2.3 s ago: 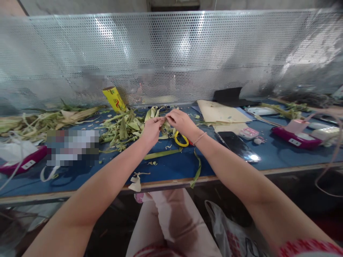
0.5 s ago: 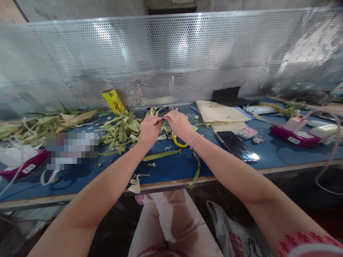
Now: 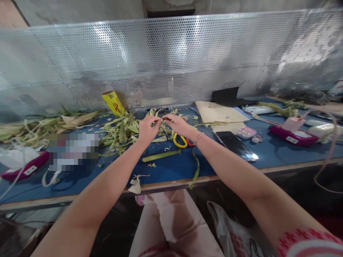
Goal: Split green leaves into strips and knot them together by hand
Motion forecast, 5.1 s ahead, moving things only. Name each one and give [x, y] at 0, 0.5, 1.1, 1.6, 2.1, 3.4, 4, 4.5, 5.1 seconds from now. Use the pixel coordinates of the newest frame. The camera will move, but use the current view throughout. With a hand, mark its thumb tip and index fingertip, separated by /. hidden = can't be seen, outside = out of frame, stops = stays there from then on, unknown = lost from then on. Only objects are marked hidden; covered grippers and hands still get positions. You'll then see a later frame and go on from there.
knotted green leaf strips: [162, 120] [160, 122] [158, 122] [159, 126] [164, 128] [165, 123] [153, 118] stops
scissors with yellow and red handles: [180, 136] [180, 136] [180, 136] [180, 136] [180, 136] [180, 136] [180, 135] [183, 124] [173, 115]
left hand: [161, 121]/[162, 122] [158, 118]/[158, 121] [154, 117]/[154, 121] [157, 120]/[158, 122] [163, 126]/[161, 128] unknown
right hand: [165, 121]/[162, 122] [165, 122]/[165, 128] [162, 125]/[168, 130] [162, 131]/[167, 137] [165, 130]/[167, 134] [167, 117]/[169, 124] [179, 136]/[180, 128] [185, 126]/[187, 118] [169, 118]/[172, 112]

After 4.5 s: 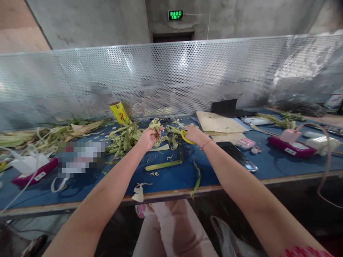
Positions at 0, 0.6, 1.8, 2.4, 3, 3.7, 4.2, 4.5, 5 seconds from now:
scissors with yellow and red handles: [185, 134] [175, 126] [176, 130] [175, 131] [174, 130] [177, 126] [172, 129] [173, 129] [182, 135]
left hand: [158, 132]/[158, 127] [156, 126]/[159, 126] [150, 127]/[151, 128] [153, 127]/[154, 128] [151, 126]/[153, 128] [153, 128]/[150, 128] [153, 128]/[151, 127] [152, 128]/[151, 125] [156, 129]/[156, 125]
right hand: [187, 135]/[188, 128] [172, 128]/[174, 122] [178, 135]/[173, 126] [178, 136]/[172, 127] [178, 133]/[172, 126] [181, 129]/[177, 122] [176, 134]/[173, 124] [176, 134]/[174, 124] [182, 137]/[184, 133]

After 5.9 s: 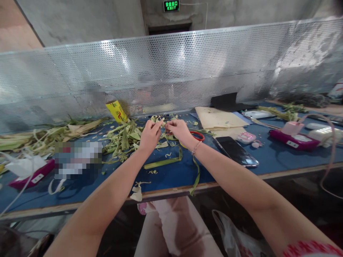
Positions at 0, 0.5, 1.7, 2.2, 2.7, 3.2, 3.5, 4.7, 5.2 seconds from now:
knotted green leaf strips: [162, 125] [163, 126] [164, 130] [165, 128] [165, 129] [163, 128] [163, 128] [162, 128] [155, 124]
left hand: [159, 127]/[164, 121] [159, 128]/[164, 121] [163, 133]/[167, 130] [166, 131]/[167, 127] [167, 131]/[166, 129] [165, 128]/[162, 127] [164, 128]/[162, 124] [164, 124]/[163, 125] [157, 125]/[155, 123]
right hand: [163, 125]/[165, 127] [164, 126]/[166, 129] [169, 128]/[167, 131] [169, 127]/[161, 124] [173, 132]/[160, 127] [167, 130]/[166, 121] [165, 127]/[166, 127] [170, 126]/[168, 122] [184, 142]/[184, 141]

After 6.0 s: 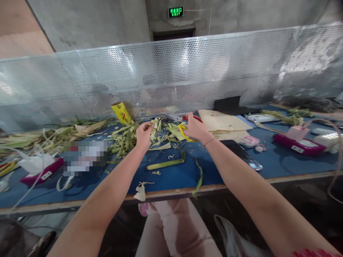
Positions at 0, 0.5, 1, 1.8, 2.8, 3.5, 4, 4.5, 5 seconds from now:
scissors with yellow and red handles: [183, 124] [174, 129] [173, 128] [179, 122] [174, 128] [173, 128] [178, 124] [175, 128] [173, 128]
right hand: [180, 128]/[185, 118] [171, 135]/[176, 125] [171, 133]/[175, 126] [176, 125]/[181, 120] [173, 134]/[177, 127] [172, 133]/[177, 127] [175, 127]/[180, 124] [172, 134]/[177, 128] [170, 135]/[175, 127]

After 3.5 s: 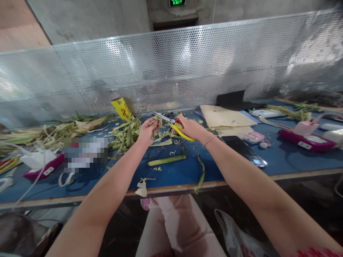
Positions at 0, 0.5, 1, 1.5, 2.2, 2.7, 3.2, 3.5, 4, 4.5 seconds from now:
knotted green leaf strips: [156, 125] [156, 123] [153, 123] [153, 123] [153, 123] [153, 123] [150, 121] stops
left hand: [159, 121]/[156, 118] [158, 121]/[156, 119] [153, 120]/[151, 119] [154, 119]/[153, 120] [153, 119]/[153, 119] [153, 119]/[151, 120] [153, 120]/[149, 119] [153, 120]/[149, 118] [152, 120]/[147, 118] [151, 121]/[146, 118]
right hand: [173, 129]/[178, 123] [177, 123]/[181, 120] [173, 130]/[178, 124] stops

